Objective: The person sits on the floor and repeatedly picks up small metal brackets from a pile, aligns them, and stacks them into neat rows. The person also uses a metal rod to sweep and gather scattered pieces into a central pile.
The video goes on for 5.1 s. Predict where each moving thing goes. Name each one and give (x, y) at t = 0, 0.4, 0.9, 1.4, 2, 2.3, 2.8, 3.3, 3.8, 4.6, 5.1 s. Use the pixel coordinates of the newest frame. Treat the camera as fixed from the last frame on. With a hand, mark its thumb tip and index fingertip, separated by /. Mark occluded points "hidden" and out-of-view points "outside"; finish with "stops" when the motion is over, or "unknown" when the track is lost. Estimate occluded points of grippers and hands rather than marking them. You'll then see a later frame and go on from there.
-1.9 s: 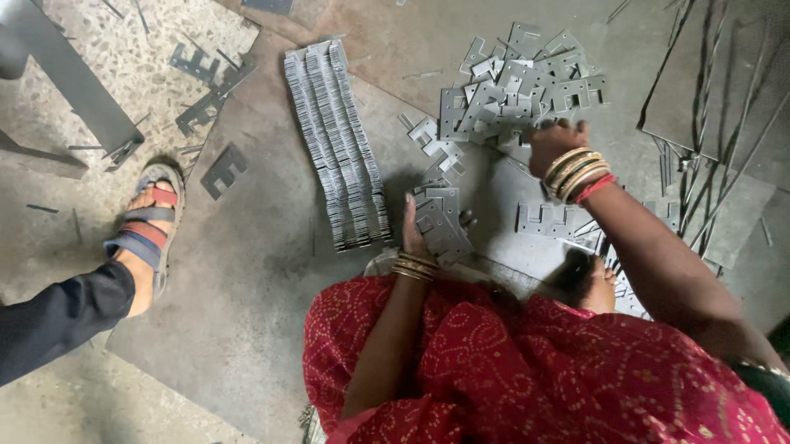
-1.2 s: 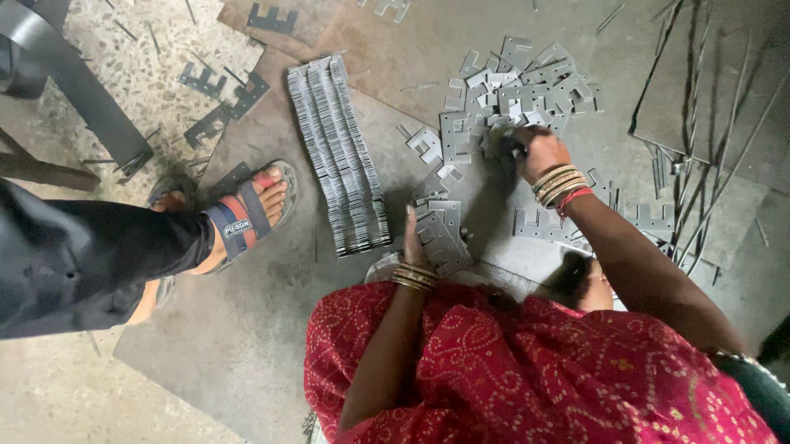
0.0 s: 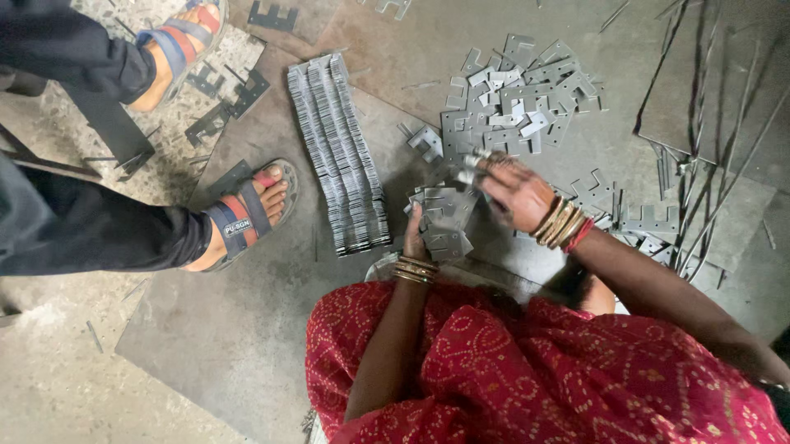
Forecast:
left hand: (413, 204)/(443, 205) (411, 205)/(443, 206) (415, 205)/(439, 202) (389, 209)/(434, 203) (402, 208)/(429, 203) (398, 209)/(424, 201) (400, 203)/(436, 194) (405, 200)/(434, 193) (419, 197)/(440, 194) (414, 197)/(443, 194) (427, 199)/(451, 197)
right hand: (494, 195)/(478, 174) (459, 159)/(473, 142) (483, 191)/(480, 177) (466, 182)/(482, 144) (468, 195)/(467, 171) (491, 197)/(487, 174) (544, 105)/(534, 72) (513, 156)/(505, 146) (524, 137)/(536, 122) (513, 175)/(508, 157) (596, 131)/(582, 103)

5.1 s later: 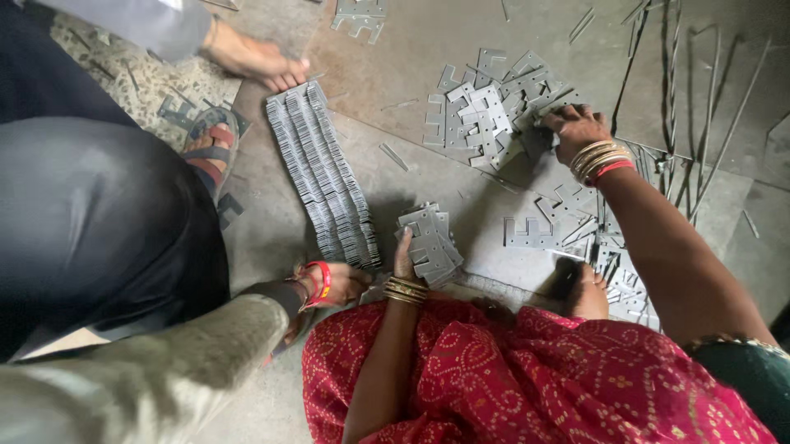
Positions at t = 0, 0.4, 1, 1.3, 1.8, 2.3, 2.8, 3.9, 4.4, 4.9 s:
small stack of E-shaped metal plates: (431, 244) (434, 240) (432, 245) (427, 247) (421, 244) (423, 241) (421, 239) (414, 249) (412, 248) (411, 243)
left hand: (405, 228)/(430, 222) (406, 228)/(432, 222) (407, 228)/(436, 223) (393, 229)/(430, 222) (385, 227)/(417, 218) (393, 226)/(419, 218) (392, 229)/(415, 220) (393, 244)/(414, 233) (384, 242)/(408, 236) (385, 241)/(405, 234)
right hand: (561, 144)/(544, 118) (519, 180)/(523, 165) (485, 153)/(499, 133) (484, 166)/(493, 147) (469, 178)/(478, 160) (509, 175)/(484, 154) (487, 177)/(487, 159) (452, 142)/(458, 127) (488, 134)/(494, 99) (472, 190)/(452, 169)

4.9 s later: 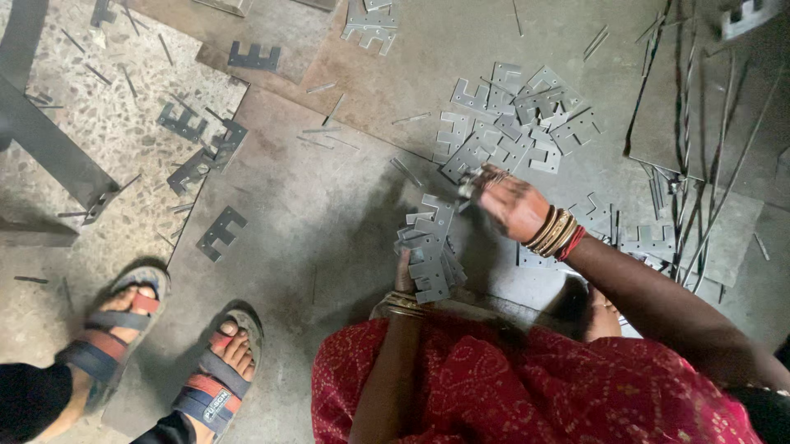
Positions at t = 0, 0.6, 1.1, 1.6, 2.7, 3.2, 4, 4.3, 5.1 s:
small stack of E-shaped metal plates: (430, 250) (432, 252) (428, 255) (432, 249) (430, 243) (436, 251) (441, 243) (442, 239) (436, 245)
left hand: (404, 247)/(423, 242) (404, 249)/(425, 243) (401, 248)/(427, 241) (429, 247)/(442, 239) (384, 215)/(409, 204) (377, 220)/(404, 205) (397, 215)/(407, 196) (421, 223)/(419, 208) (256, 205)/(220, 204)
right hand: (495, 201)/(475, 179) (482, 172)/(461, 151) (477, 214)/(457, 206) (450, 244)/(448, 210) (459, 260)/(452, 208) (450, 265)/(456, 214) (452, 267)/(462, 206) (463, 258)/(464, 205) (462, 265)/(457, 220)

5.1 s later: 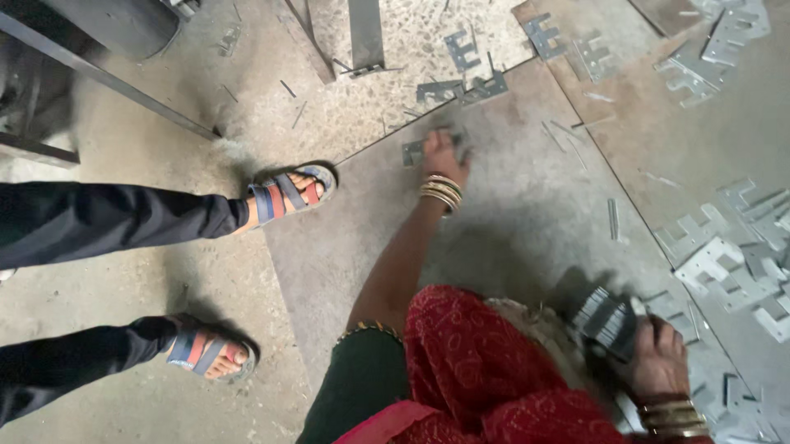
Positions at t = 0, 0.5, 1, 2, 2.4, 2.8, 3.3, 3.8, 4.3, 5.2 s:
small stack of E-shaped metal plates: (606, 321) (613, 342) (614, 313) (593, 206) (667, 120) stops
long flat metal strip: (365, 31) (379, 1) (519, 121) (635, 170) (598, 218) (604, 221) stops
single dark E-shaped metal plate: (422, 150) (422, 150) (422, 150) (422, 150) (422, 150) (453, 156) (454, 160) (468, 157) (614, 243) (675, 247)
handful of E-shaped metal plates: hidden hidden hidden hidden hidden outside outside outside (788, 302) (779, 411)
left hand: (471, 155)/(443, 132) (385, 81)/(379, 67) (488, 240)/(492, 238) (529, 326)/(540, 317) (541, 326)/(551, 316) (469, 187)/(467, 163) (462, 183)/(454, 171) (474, 181)/(468, 180) (615, 254)/(616, 239) (686, 275)/(678, 248)
right hand: (608, 355)/(643, 315) (630, 370)/(655, 335) (603, 350)/(647, 300) (591, 240)/(603, 185) (654, 160)/(705, 105) outside outside (758, 328)/(789, 298) outside (740, 400)/outside

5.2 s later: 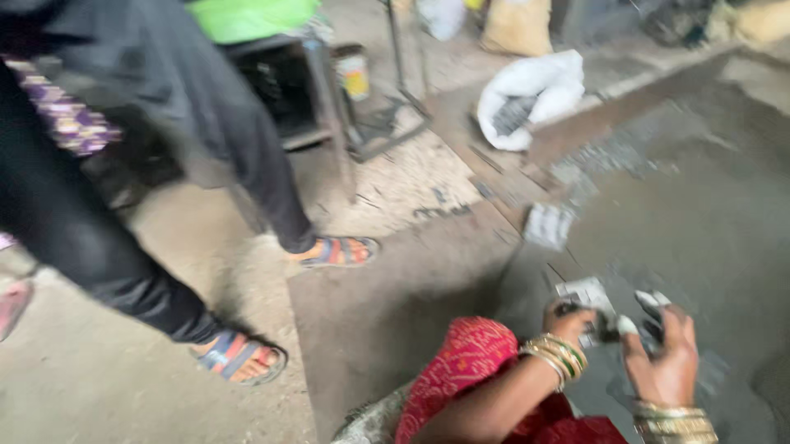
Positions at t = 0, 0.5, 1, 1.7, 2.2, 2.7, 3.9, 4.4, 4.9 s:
single dark E-shaped metal plate: (585, 300) (468, 312) (544, 301) (636, 346) (698, 377) hidden hidden hidden hidden
handful of E-shaped metal plates: (644, 331) (517, 315) (595, 348) hidden hidden hidden hidden hidden hidden
left hand: (594, 309)/(585, 295) (498, 288)/(491, 279) (549, 316)/(546, 300) (588, 347)/(583, 344) (665, 371)/(653, 373) (753, 413)/(736, 403) outside outside outside
right hand: (628, 333)/(645, 302) (515, 335)/(506, 306) (590, 364)/(577, 344) (581, 412)/(583, 392) outside outside unknown

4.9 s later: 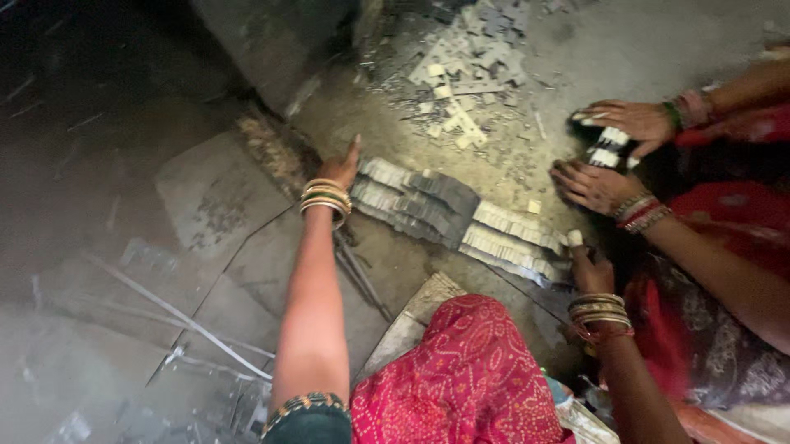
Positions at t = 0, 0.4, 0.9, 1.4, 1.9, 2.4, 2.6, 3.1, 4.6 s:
long row of stacked light and dark plates: (465, 220) (488, 224) (487, 230) (480, 240) (450, 271) (333, 423) outside outside outside
left hand: (359, 140)/(348, 167) (407, 146)/(387, 167) (392, 143)/(373, 170) (406, 191)/(374, 195) (358, 244)/(336, 258) (249, 433)/(234, 436) outside outside outside
right hand: (576, 242)/(582, 253) (623, 239)/(618, 255) (600, 254)/(601, 269) (587, 252)/(585, 253) (548, 232)/(552, 237) (402, 270)/(412, 263) (362, 320)/(372, 301) outside outside

